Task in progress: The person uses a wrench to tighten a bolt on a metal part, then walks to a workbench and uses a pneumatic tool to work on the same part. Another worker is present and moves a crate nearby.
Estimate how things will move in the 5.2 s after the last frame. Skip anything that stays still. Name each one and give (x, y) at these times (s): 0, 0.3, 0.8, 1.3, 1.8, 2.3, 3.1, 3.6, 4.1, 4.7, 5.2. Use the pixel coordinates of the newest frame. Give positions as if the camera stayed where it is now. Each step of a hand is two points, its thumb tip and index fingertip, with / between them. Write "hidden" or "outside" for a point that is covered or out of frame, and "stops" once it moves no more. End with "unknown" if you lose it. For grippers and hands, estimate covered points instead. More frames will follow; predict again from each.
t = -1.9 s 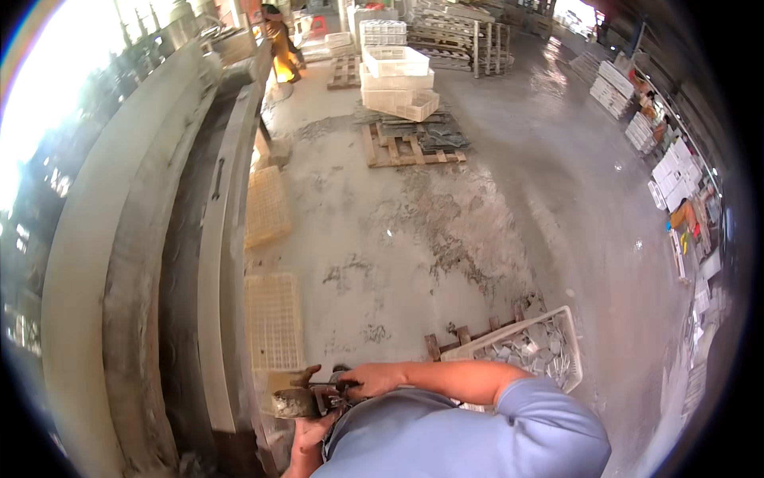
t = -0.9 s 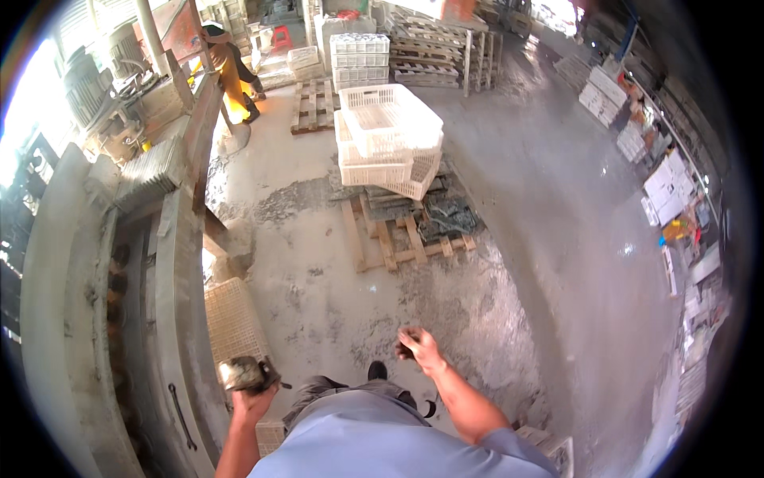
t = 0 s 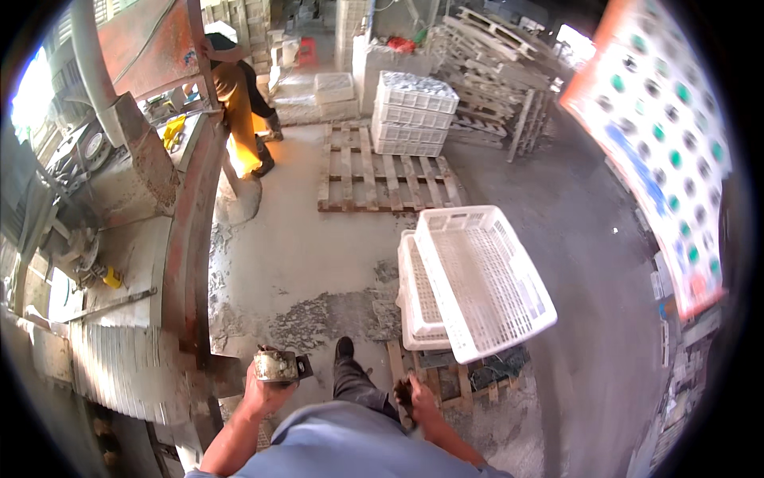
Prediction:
cylindrical metal part with slotted bracket: (279, 366) (246, 279) (256, 136) (274, 84) (283, 54) (285, 38) (294, 31) (300, 36) (303, 29) (320, 16) (320, 10)
open-end wrench: hidden hidden hidden hidden hidden hidden hidden (295, 35) (300, 27) (326, 19) (326, 16)
left hand: (296, 379)/(288, 362) (263, 288)/(256, 275) (265, 142)/(262, 139) (284, 88)/(285, 85) (291, 55)/(290, 55) (293, 40)/(291, 39) (299, 31)/(297, 31) (302, 36)/(299, 36) (307, 29)/(306, 28) (323, 16)/(324, 18) (321, 10)/(322, 12)
right hand: (407, 379)/(400, 383) (357, 224)/(355, 229) (375, 206)/(375, 212) (343, 125)/(343, 131) (341, 93)/(342, 98) (344, 87)/(344, 91) (333, 35)/(333, 37) (302, 21)/(299, 20) (326, 28)/(326, 29) (325, 20)/(325, 22) (324, 18)/(324, 19)

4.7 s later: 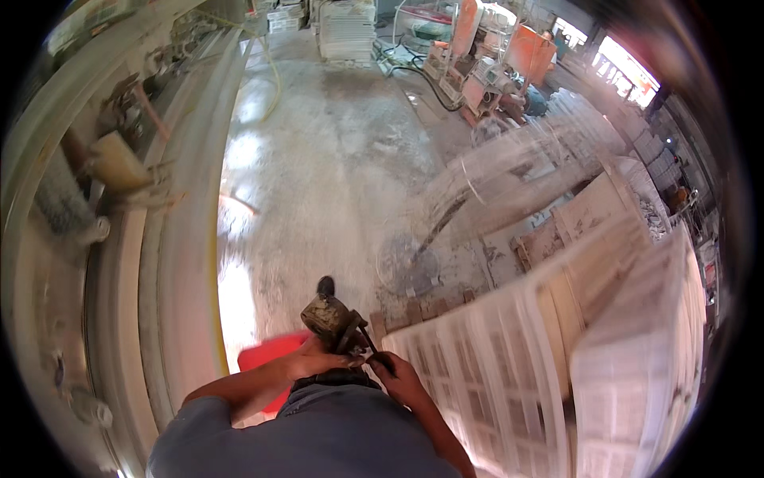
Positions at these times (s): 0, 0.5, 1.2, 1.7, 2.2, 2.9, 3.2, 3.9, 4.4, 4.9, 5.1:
cylindrical metal part with slotted bracket: (331, 320) (304, 129) (249, 67) (276, 30) (274, 20) (283, 5) (280, 7) (293, 1) (298, 2) (306, 1) outside
open-end wrench: (371, 347) (343, 168) (300, 72) (331, 60) (322, 24) (335, 10) (334, 10) (329, 5) (329, 5) hidden hidden
left hand: (354, 362)/(360, 329) (309, 136)/(318, 138) (246, 63)/(251, 70) (273, 25)/(275, 35) (276, 19)/(272, 21) (285, 5)/(283, 6) (282, 6)/(279, 7) (292, 1)/(295, 1) (298, 2)/(300, 2) (303, 0)/(308, 1) outside/(308, 1)
right hand: (372, 366)/(371, 361) (333, 190)/(333, 191) (305, 78)/(305, 83) (330, 63)/(330, 67) (323, 27)/(323, 30) (333, 12)/(336, 14) (331, 12)/(337, 12) (308, 7)/(312, 6) outside outside outside

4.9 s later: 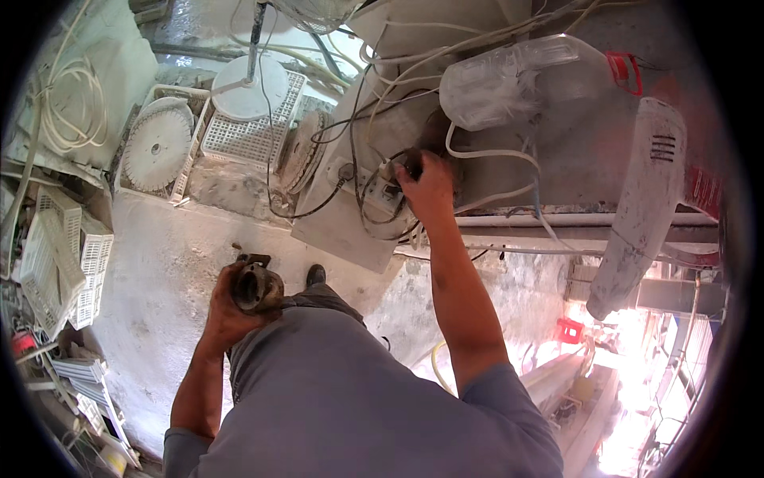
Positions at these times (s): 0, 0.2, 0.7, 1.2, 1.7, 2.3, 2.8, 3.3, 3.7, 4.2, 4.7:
cylindrical metal part with slotted bracket: (255, 287) (221, 284) (220, 268) (213, 277) (210, 285) (197, 290) (199, 283) (193, 289) (205, 277) (214, 272) (218, 275)
corded straight die grinder: (434, 134) (434, 134) (434, 134) (434, 134) (434, 134) (431, 165) (435, 173) (431, 168) (421, 156) stops
white power plug: (388, 172) (386, 170) (386, 167) (391, 177) (386, 142) stops
left hand: (278, 316)/(249, 266) (240, 308)/(214, 260) (238, 293)/(219, 245) (232, 299)/(208, 254) (229, 307)/(207, 260) (215, 310)/(191, 266) (216, 306)/(193, 259) (213, 315)/(189, 268) (217, 306)/(200, 256) (229, 302)/(215, 250) (232, 306)/(216, 251)
right hand: (401, 168)/(410, 152) (391, 169)/(404, 159) (378, 177)/(394, 160) (392, 169)/(408, 167) (391, 145)/(409, 121) (425, 151)/(435, 145) (435, 170)/(445, 159) (431, 162)/(446, 152) (417, 175)/(435, 158) (396, 237)/(396, 227) (395, 210)/(403, 208)

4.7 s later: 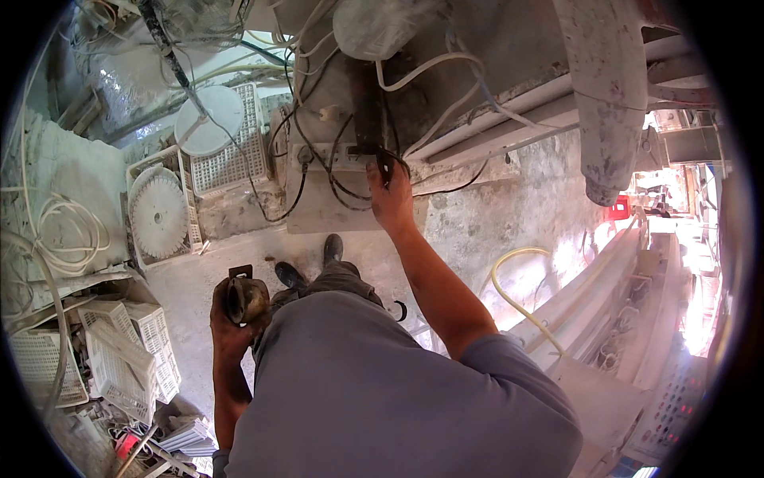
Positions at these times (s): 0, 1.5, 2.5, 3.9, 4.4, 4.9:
cylindrical metal part with slotted bracket: (245, 299) (257, 322) (296, 284) (360, 326) (422, 381) (372, 385)
corded straight die grinder: (368, 105) (384, 109) (384, 155) (398, 332) (429, 326) (461, 455)
left hand: (267, 319)/(235, 279) (284, 336)/(242, 308) (320, 306)/(286, 264) (353, 315)/(382, 311) (392, 396)/(443, 359) (350, 402)/(383, 380)
right hand: (373, 166)/(382, 160) (391, 115)/(383, 107) (401, 180)/(390, 171) (389, 400)/(405, 362) (387, 369)/(416, 337) (420, 465)/(441, 442)

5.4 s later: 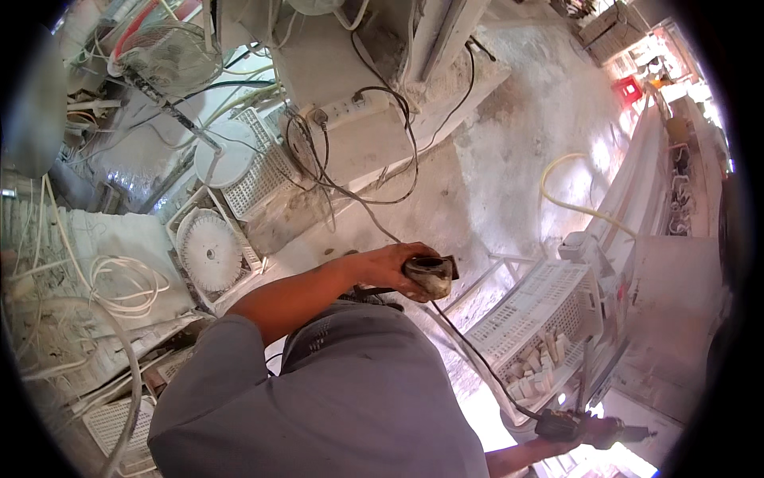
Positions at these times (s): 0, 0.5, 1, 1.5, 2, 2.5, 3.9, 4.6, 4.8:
cylindrical metal part with slotted bracket: (429, 276) (367, 252) (271, 148) (255, 103) (267, 114) (215, 75) (282, 213) (521, 341) (523, 366)
corded straight die grinder: (591, 430) (595, 436) (588, 439) (567, 460) hidden hidden outside (514, 444) (497, 451)
left hand: (418, 302)/(441, 264) (372, 260)/(377, 234) (259, 130)/(278, 134) (244, 74)/(266, 84) (256, 86)/(280, 96) (208, 56)/(232, 59) (277, 197)/(294, 202) (506, 349)/(519, 329) (504, 377)/(526, 354)
right hand: (582, 436)/(590, 417) (583, 443)/(593, 424) (578, 443)/(587, 426) (557, 463)/(572, 446) (573, 415)/(585, 400) (592, 381)/(601, 364) outside/(562, 466) (492, 438)/(501, 437) (475, 444)/(483, 445)

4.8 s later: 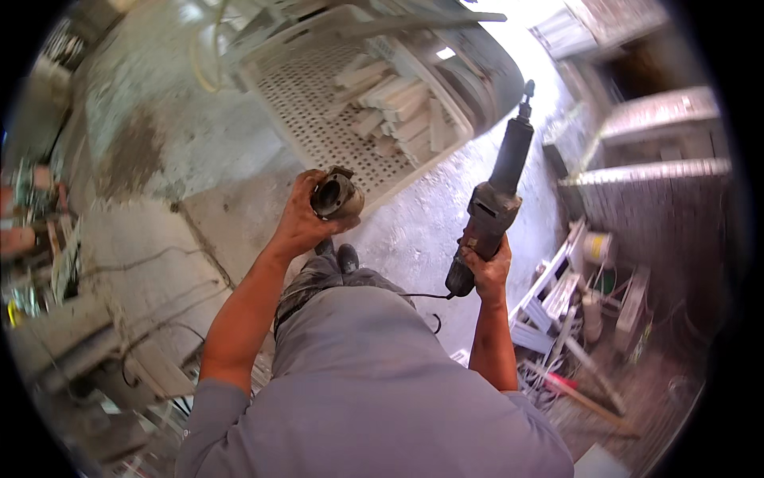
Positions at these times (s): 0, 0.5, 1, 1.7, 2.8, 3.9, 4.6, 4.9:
cylindrical metal part with slotted bracket: (335, 196) (427, 132) (427, 124) (435, 121) (435, 121) (435, 121) hidden hidden
corded straight die grinder: (493, 203) (514, 207) (513, 161) (506, 148) (509, 143) (508, 133) (427, 156) (351, 189)
left hand: (353, 224)/(330, 180) (424, 152)/(417, 116) (415, 145)/(417, 108) (469, 225)/(456, 175) (464, 208)/(474, 175) (496, 190)/(492, 166) (434, 245)/(414, 224) (380, 281)/(351, 257)
right hand: (465, 250)/(477, 225) (486, 242)/(499, 226) (505, 194)/(505, 178) (497, 157)/(486, 153) (504, 147)/(494, 147) (509, 119)/(489, 123) (433, 126)/(409, 121) (359, 160)/(336, 164)

